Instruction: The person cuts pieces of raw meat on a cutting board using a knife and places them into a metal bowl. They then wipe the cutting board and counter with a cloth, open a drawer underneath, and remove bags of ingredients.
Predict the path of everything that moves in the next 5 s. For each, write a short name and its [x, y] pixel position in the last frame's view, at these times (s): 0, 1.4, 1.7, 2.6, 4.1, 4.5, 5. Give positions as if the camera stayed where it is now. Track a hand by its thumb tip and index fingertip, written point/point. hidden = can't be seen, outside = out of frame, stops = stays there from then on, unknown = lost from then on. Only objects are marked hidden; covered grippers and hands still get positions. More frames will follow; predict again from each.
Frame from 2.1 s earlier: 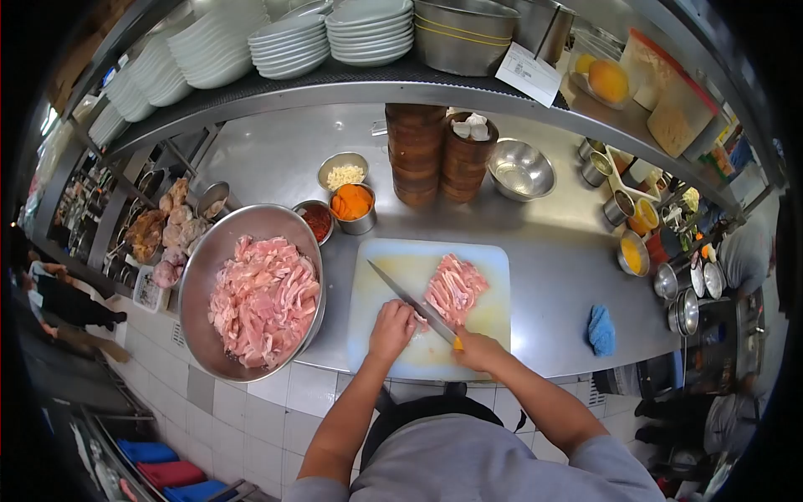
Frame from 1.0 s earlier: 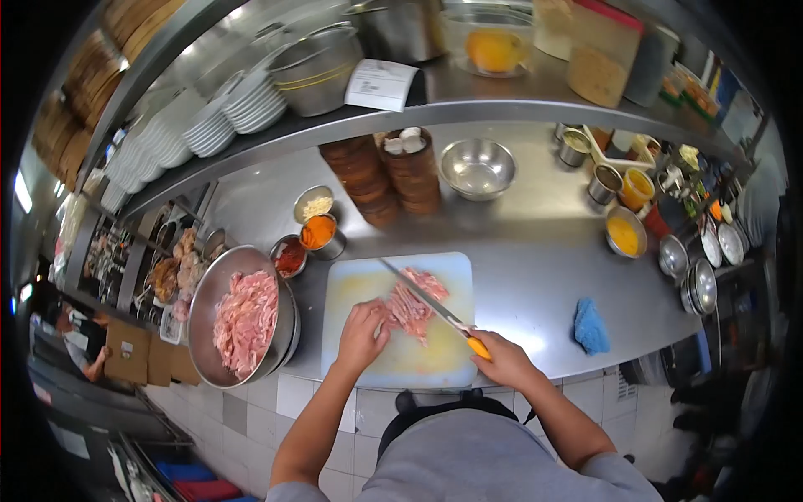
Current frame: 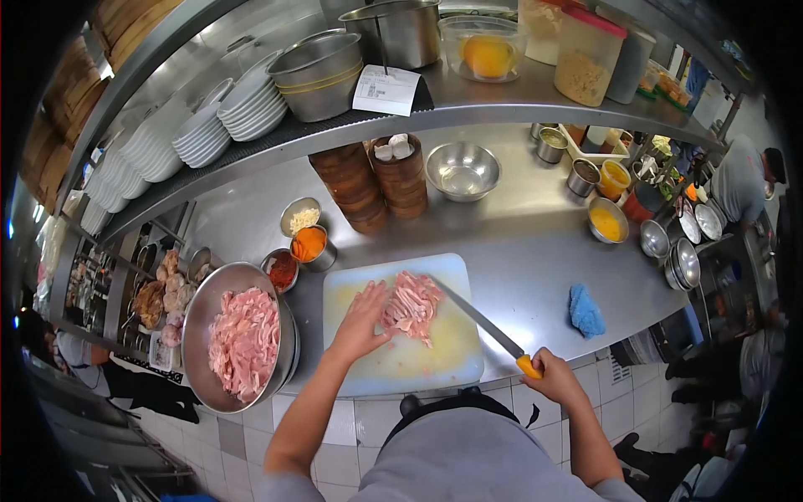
chef's knife with yellow handle: [492, 330] [460, 331] [457, 322] [469, 315] [451, 322] [474, 330] [446, 367]
large handful of raw meat strips: [412, 305] [414, 315] [415, 316] [342, 294] hidden hidden hidden
small handful of raw meat pieces: hidden hidden hidden [408, 321] [413, 324] [404, 344] [408, 346]
left hand: [394, 324]/[387, 284] [399, 330]/[406, 303] [404, 332]/[404, 307] [343, 306]/[339, 275] [413, 362]/[392, 330] [408, 356]/[386, 321] [419, 352]/[402, 329]
right hand: [519, 380]/[536, 366] [486, 380]/[503, 369] [483, 371]/[500, 359] [494, 361]/[508, 347] [485, 356]/[476, 335] [499, 363]/[495, 346] [471, 403]/[468, 388]

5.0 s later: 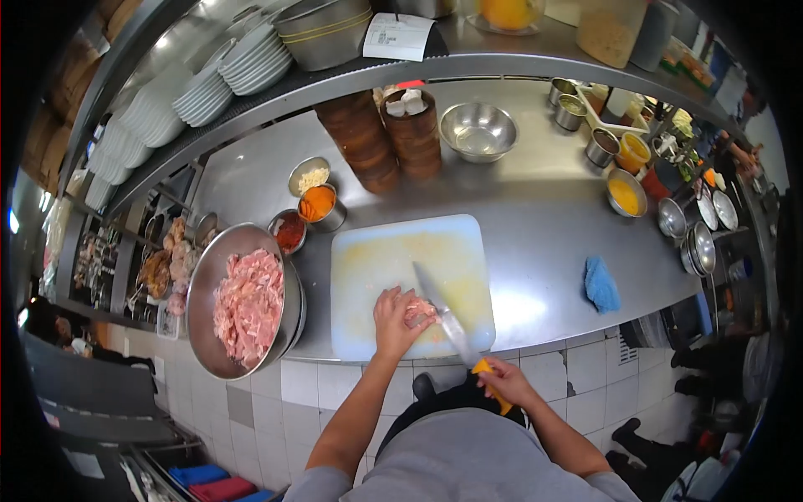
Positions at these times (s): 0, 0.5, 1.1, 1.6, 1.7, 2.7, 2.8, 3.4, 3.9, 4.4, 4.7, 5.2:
chef's knife with yellow handle: [457, 334] [403, 342] [424, 320] [475, 302] [458, 307] [450, 299] [454, 270] [441, 278] [486, 250] [475, 267] [449, 299] [433, 269]
small handful of raw meat pieces: [418, 310] [372, 297] hidden hidden hidden hidden hidden hidden hidden hidden hidden hidden
left hand: [429, 316]/[412, 291] [380, 296]/[365, 279] [206, 309]/[192, 292] [370, 303]/[358, 287] [369, 302]/[357, 286] [354, 308]/[338, 298] stops
right hand: [480, 373]/[478, 357] [420, 379]/[420, 358] [448, 370]/[447, 355] [486, 333]/[492, 309] [472, 338]/[476, 314] [481, 310]/[465, 292] [476, 290]/[468, 271] [461, 286]/[449, 271] [511, 265]/[502, 248] [496, 282]/[489, 265] [476, 310]/[465, 292] [454, 282]/[444, 263]

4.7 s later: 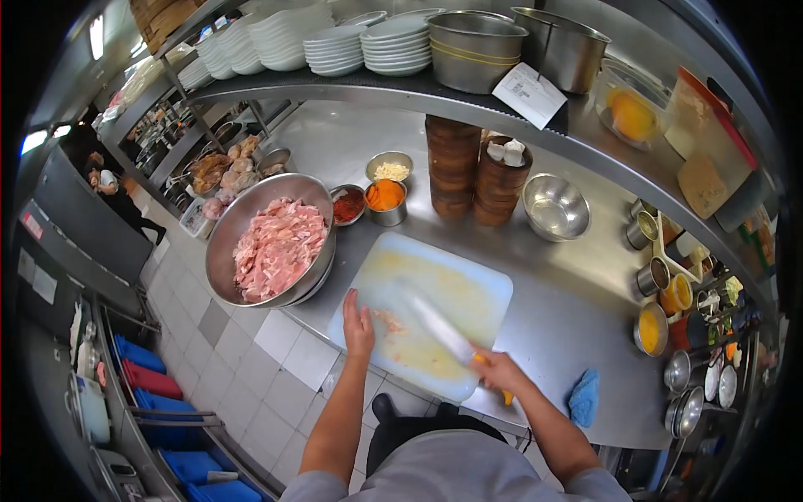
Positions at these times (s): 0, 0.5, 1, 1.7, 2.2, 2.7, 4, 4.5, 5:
chef's knife with yellow handle: [453, 341] [453, 308] [437, 316] [455, 344] [449, 366] [445, 374] [439, 373] [410, 362] [395, 358]
right hand: [470, 363]/[470, 342] [465, 329]/[466, 308] [466, 324]/[455, 305] [476, 364]/[471, 343] [450, 397]/[464, 377] [430, 400]/[453, 386] [429, 401]/[450, 385] [404, 390]/[423, 372] [397, 386]/[412, 367]

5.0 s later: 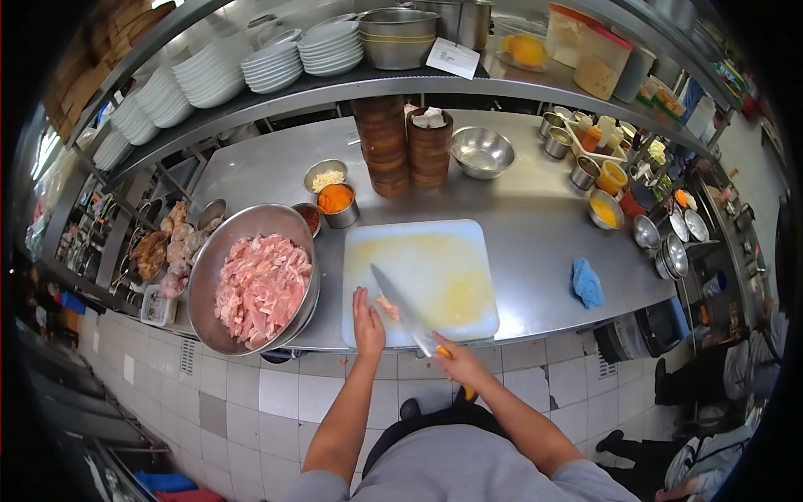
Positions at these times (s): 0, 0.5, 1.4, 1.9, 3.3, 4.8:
chef's knife with yellow handle: [418, 330] [420, 329] [430, 304] [437, 290] [433, 339] [392, 361]
left hand: [370, 305]/[364, 286] [371, 305]/[364, 287] [355, 325]/[340, 311] [351, 327]/[338, 315] [368, 313]/[358, 297] [374, 316]/[371, 289]
right hand: [434, 353]/[436, 330] [437, 350]/[440, 327] [459, 307]/[444, 292] [467, 296]/[452, 283] [442, 366]/[449, 344] [400, 383]/[404, 357]

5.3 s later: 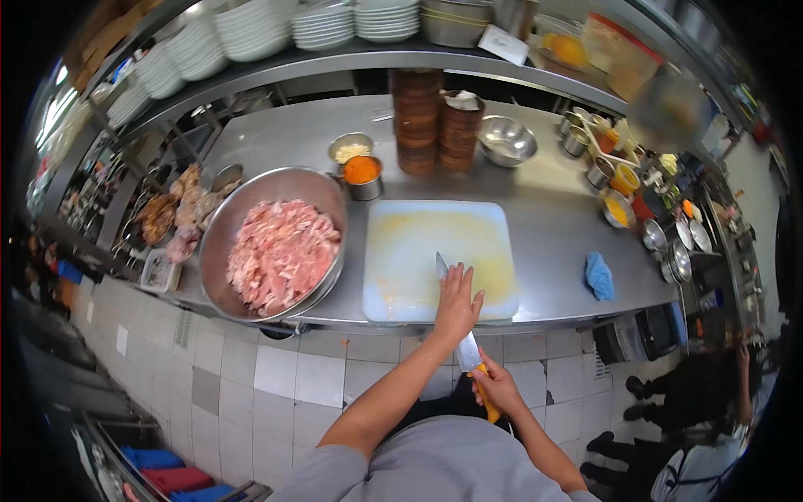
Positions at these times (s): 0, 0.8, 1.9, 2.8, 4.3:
chef's knife with yellow handle: [465, 344] [631, 329] [645, 332] [647, 359] [582, 281]
blue cloth: [598, 276] [609, 276] [595, 273] [610, 272] [400, 240]
left hand: [481, 290]/[469, 266] [611, 274]/[610, 252] [605, 277]/[606, 257] [616, 285]/[617, 256] [397, 245]/[392, 221]
right hand: [472, 370]/[476, 347] [630, 347]/[632, 336] [638, 338]/[644, 334] [632, 358]/[635, 363] [614, 305]/[619, 291]

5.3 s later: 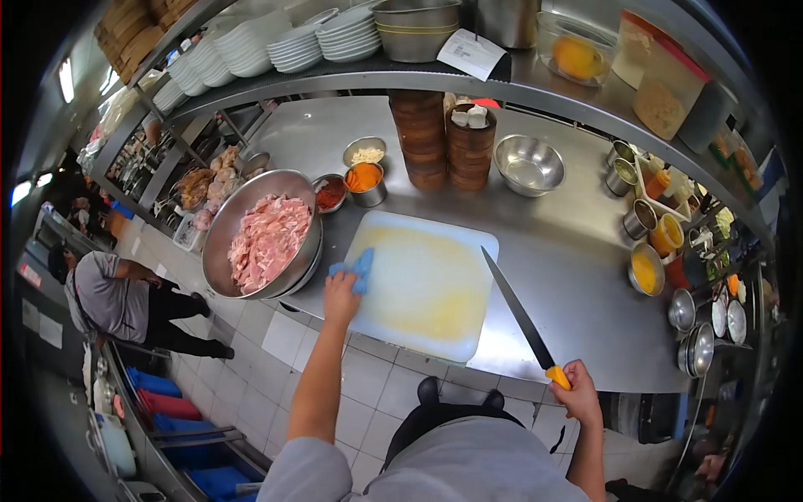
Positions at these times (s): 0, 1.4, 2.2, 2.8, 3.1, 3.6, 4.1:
chef's knife with yellow handle: [532, 334] [563, 344] [547, 330] [585, 367] [613, 373] [627, 359] [632, 381]
blue cloth: [355, 271] [311, 296] [381, 269] [519, 305] [519, 281] [579, 394] [538, 262]
left hand: [356, 291]/[357, 274] [320, 302]/[310, 288] [377, 256]/[361, 248] [513, 308]/[518, 294] [526, 272]/[524, 250] [568, 401]/[581, 387] [543, 261]/[535, 239]
right hand: [550, 384]/[565, 373] [571, 389]/[585, 379] [549, 380]/[553, 364] [570, 411]/[579, 396] [595, 416]/[605, 403] [619, 397]/[624, 383] [622, 419]/[628, 407]

